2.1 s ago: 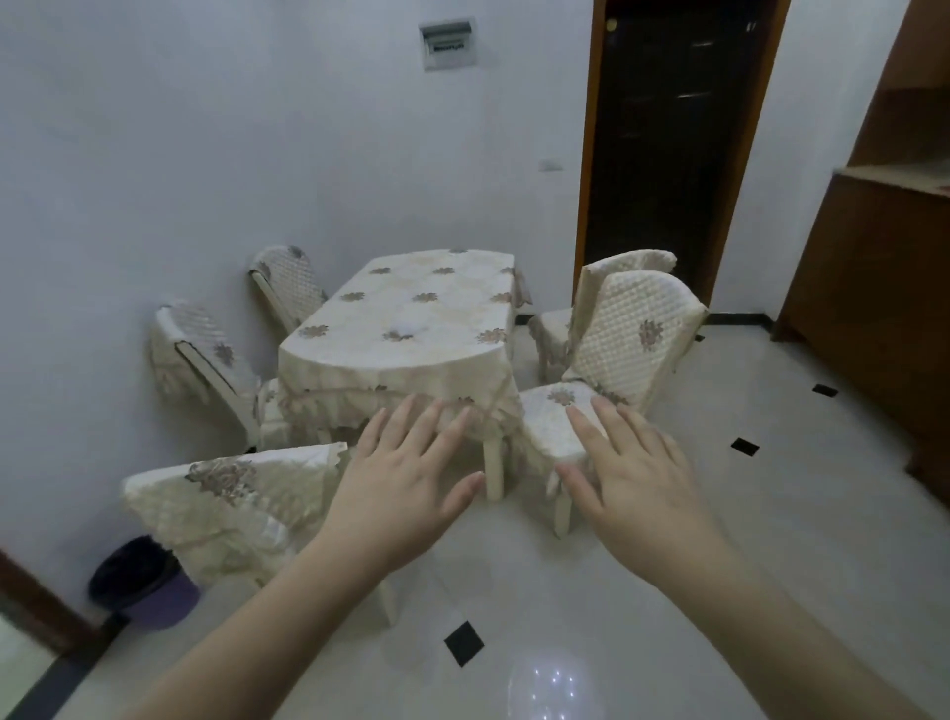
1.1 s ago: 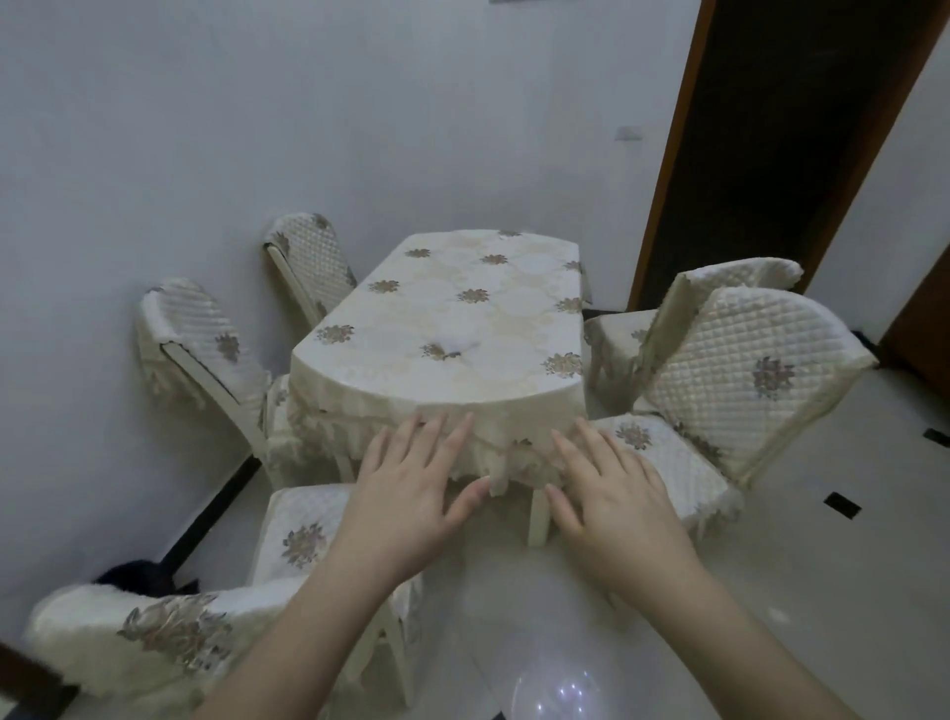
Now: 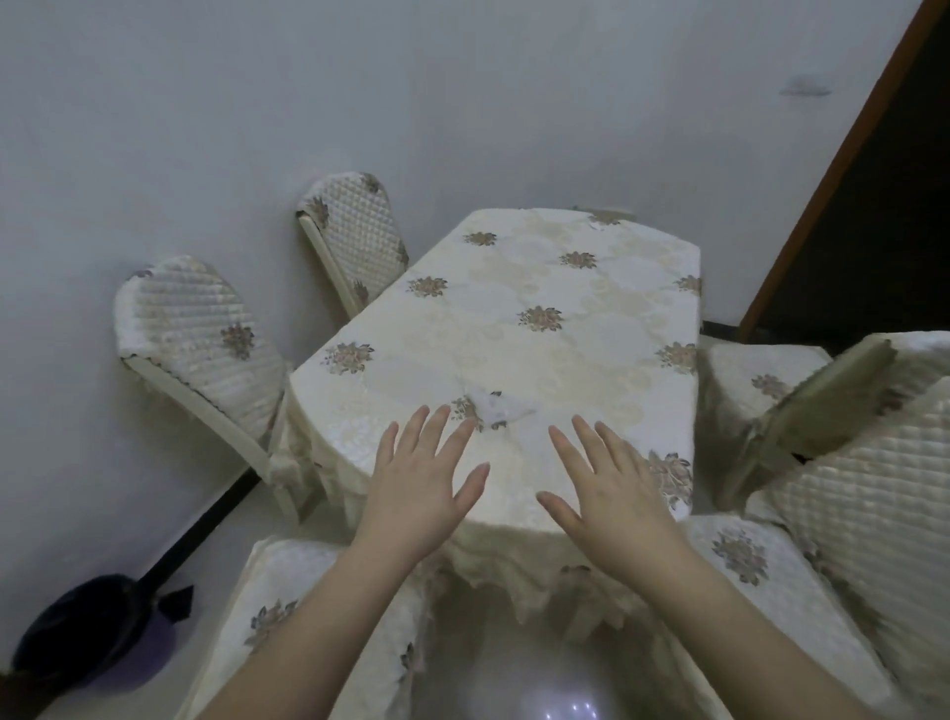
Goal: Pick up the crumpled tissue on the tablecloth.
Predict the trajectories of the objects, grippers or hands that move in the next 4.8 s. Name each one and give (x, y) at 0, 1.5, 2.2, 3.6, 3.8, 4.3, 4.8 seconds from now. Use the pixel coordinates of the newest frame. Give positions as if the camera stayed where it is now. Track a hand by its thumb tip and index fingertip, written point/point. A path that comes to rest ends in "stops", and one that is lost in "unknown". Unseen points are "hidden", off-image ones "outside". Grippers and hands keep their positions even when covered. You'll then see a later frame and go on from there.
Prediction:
left hand: (481, 463)/(465, 428) (514, 414)/(479, 388) (499, 420)/(508, 389) (509, 419)/(517, 408) (528, 422)/(513, 427) (514, 408)/(495, 440) (636, 484)/(619, 524)
right hand: (540, 484)/(556, 417) (553, 384)/(558, 358) (560, 388)/(564, 363) (576, 401)/(575, 393) (580, 414)/(582, 406) (575, 487)/(588, 468) (693, 600)/(719, 572)

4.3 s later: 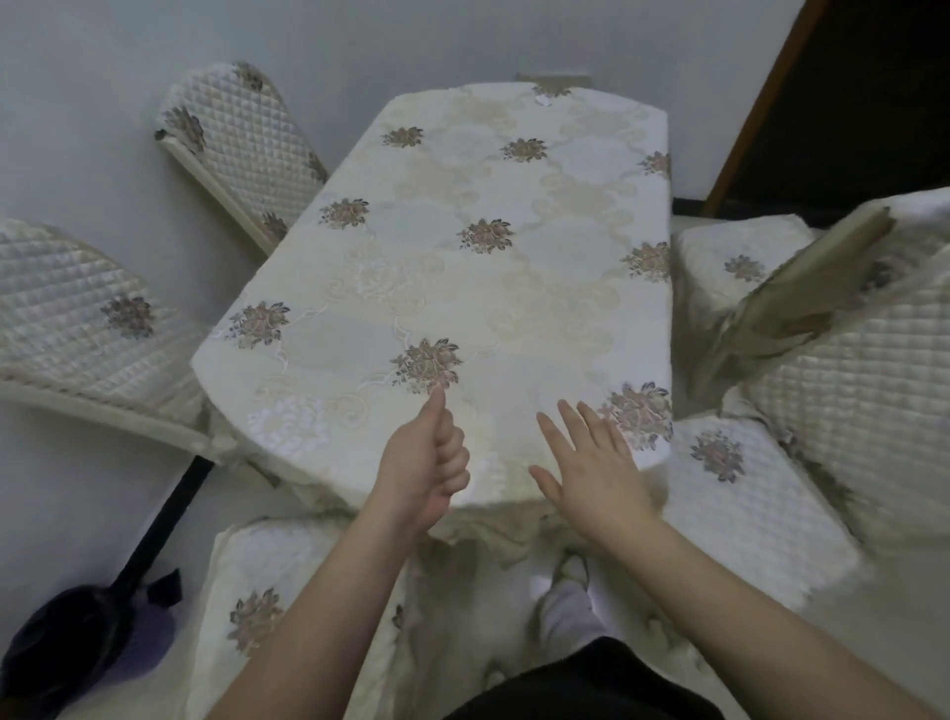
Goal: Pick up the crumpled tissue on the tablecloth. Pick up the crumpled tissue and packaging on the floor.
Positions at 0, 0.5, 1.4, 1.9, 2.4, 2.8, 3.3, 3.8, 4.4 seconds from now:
left hand: (446, 391)/(427, 441) (610, 483)/(592, 552) outside outside outside outside outside outside outside
right hand: (538, 466)/(552, 433) (687, 603)/(713, 551) outside outside outside outside outside outside outside

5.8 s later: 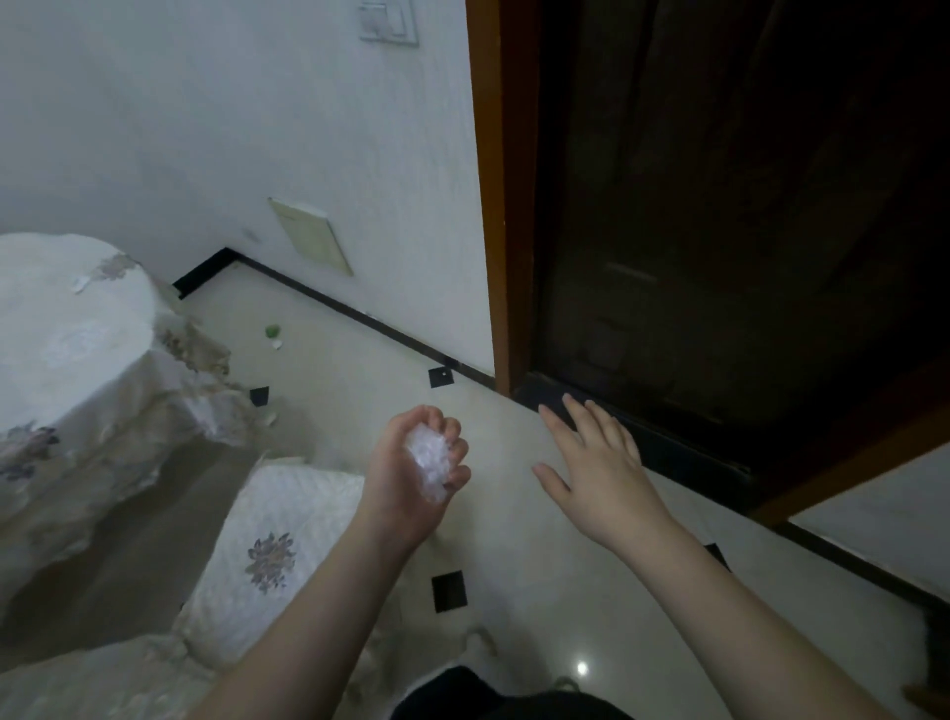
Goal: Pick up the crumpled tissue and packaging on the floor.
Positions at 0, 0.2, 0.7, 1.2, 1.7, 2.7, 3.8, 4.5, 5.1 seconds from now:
large crumpled translucent white tissue: (430, 460) (403, 407) (301, 298) (270, 245) (222, 229) (27, 227) (15, 242) (53, 246) (111, 242)
small crumpled white tissue: (82, 282) (82, 282) (82, 282) (82, 282) (82, 282) (82, 282) hidden (118, 241) (188, 209)
left hand: (441, 414)/(443, 429) (405, 365)/(410, 375) (292, 269)/(297, 274) (253, 225)/(261, 227) (198, 213)/(208, 217) (1, 218)/(12, 216) outside (30, 238)/(39, 239) (93, 231)/(99, 232)
right hand: (535, 453)/(546, 393) (494, 397)/(495, 346) (394, 281)/(388, 250) (344, 231)/(331, 211) (276, 207)/(256, 191) (83, 236)/(56, 228) (98, 278)/(93, 282) (105, 244)/(98, 238) (168, 208)/(171, 205)

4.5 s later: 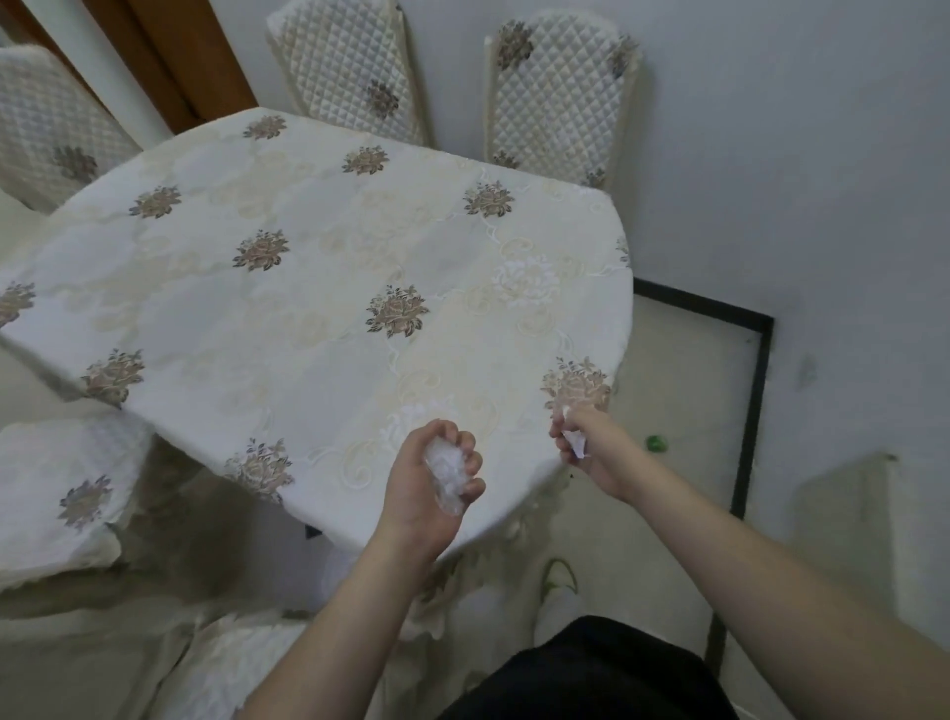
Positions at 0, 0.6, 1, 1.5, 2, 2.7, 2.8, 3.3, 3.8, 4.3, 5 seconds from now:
large crumpled translucent white tissue: (447, 472) (481, 576) (578, 578) (626, 554) (637, 472) (612, 468) (602, 469) (561, 505) hidden hidden hidden
small crumpled white tissue: (574, 441) (689, 571) (785, 594) (771, 519) (763, 458) (723, 434) (710, 444) (656, 451) (641, 453) (648, 460) hidden
left hand: (453, 426)/(454, 441) (498, 525)/(497, 541) (595, 535)/(591, 549) (633, 515)/(636, 529) (644, 449)/(646, 460) (611, 448)/(617, 452) (601, 451)/(606, 454) (568, 491)/(569, 496) (535, 507)/(523, 487) (544, 496)/(535, 498) (604, 450)/(604, 450)
right hand: (562, 423)/(559, 423) (674, 527)/(679, 544) (790, 562)/(771, 564) (774, 492)/(754, 493) (765, 436)/(747, 436) (714, 416)/(708, 418) (706, 428)/(696, 428) (650, 435)/(646, 435) (632, 439)/(627, 439) (639, 445)/(633, 447) (639, 451)/(638, 447)

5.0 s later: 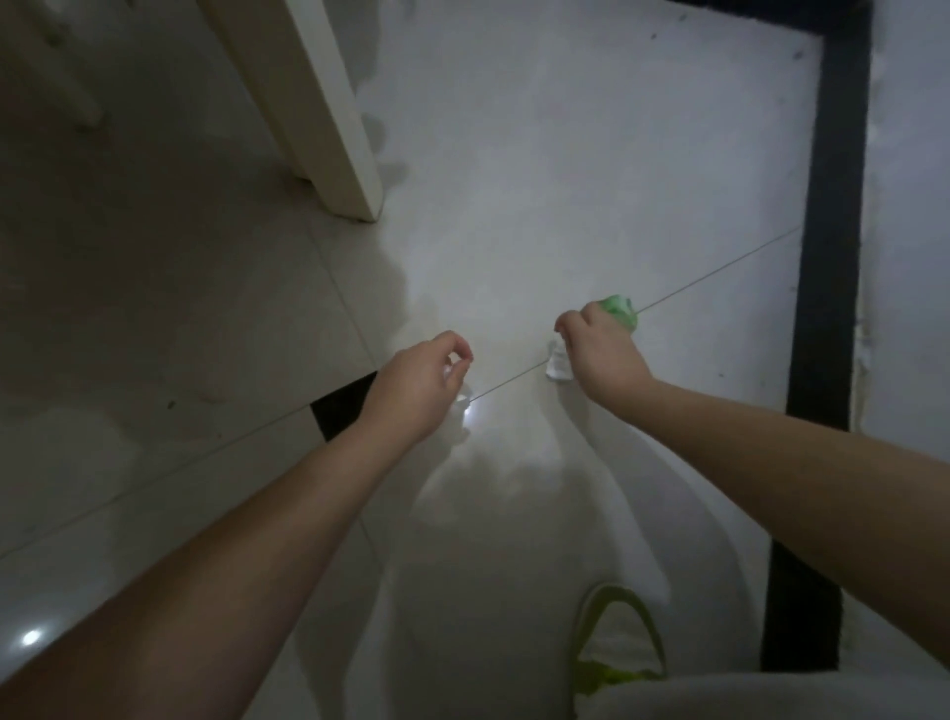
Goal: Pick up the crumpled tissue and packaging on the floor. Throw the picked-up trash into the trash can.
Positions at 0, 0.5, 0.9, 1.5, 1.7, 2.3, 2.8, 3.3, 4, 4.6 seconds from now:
large crumpled translucent white tissue: hidden (454, 407) (451, 407) (429, 404) (423, 406) (405, 413) (355, 409) (235, 685) hidden hidden
squarish white tissue scrap: (560, 361) (569, 350) (576, 341) (591, 305) (595, 294) hidden hidden hidden hidden hidden
green wrapper: (617, 312) (617, 312) (617, 312) (600, 320) (596, 320) (579, 339) (558, 320) (631, 424) hidden hidden
left hand: (465, 362)/(466, 362) (486, 424)/(461, 408) (484, 415)/(460, 408) (460, 420)/(438, 411) (453, 421)/(434, 414) (432, 420)/(416, 419) (377, 420)/(360, 419) (346, 704)/(230, 696) unknown
right hand: (569, 344)/(567, 334) (566, 368)/(562, 360) (586, 333)/(572, 319) (606, 271)/(597, 265) (611, 296)/(606, 284) (577, 346)/(583, 326) (522, 318)/(541, 323) (597, 439)/(629, 432) unknown

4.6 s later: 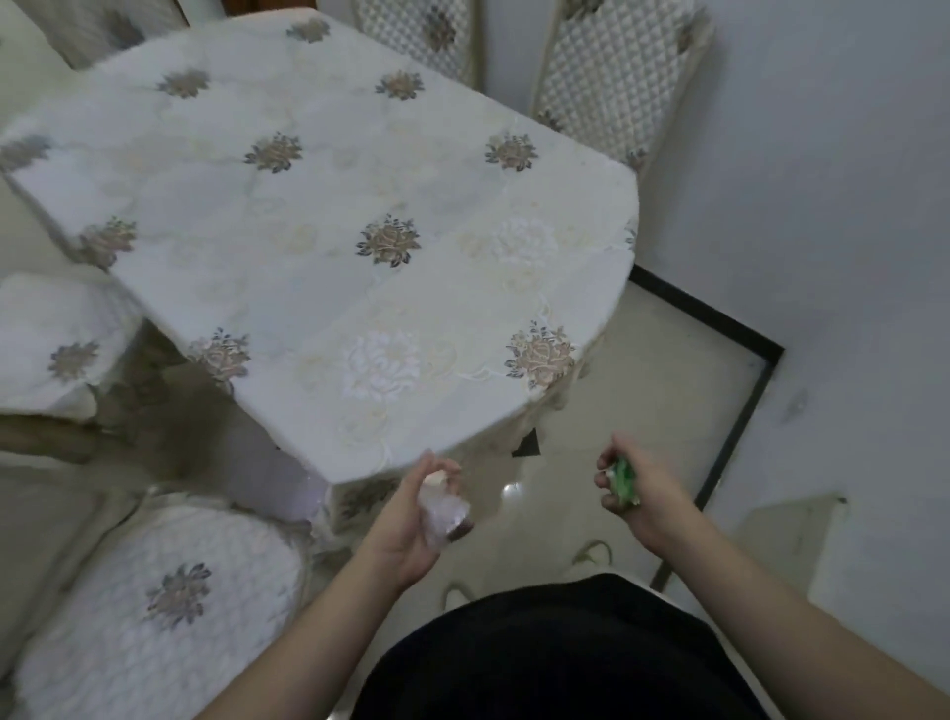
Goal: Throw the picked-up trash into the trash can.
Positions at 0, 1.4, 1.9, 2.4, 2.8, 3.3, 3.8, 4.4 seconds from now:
large crumpled translucent white tissue: (442, 514) outside outside hidden hidden hidden hidden hidden
elongated white tissue scrap: (435, 480) outside outside hidden hidden hidden hidden hidden
green wrapper: (622, 481) outside outside outside outside hidden outside outside
left hand: (440, 447)/(450, 475) outside outside unknown
right hand: (608, 437)/(607, 456) outside outside outside outside unknown

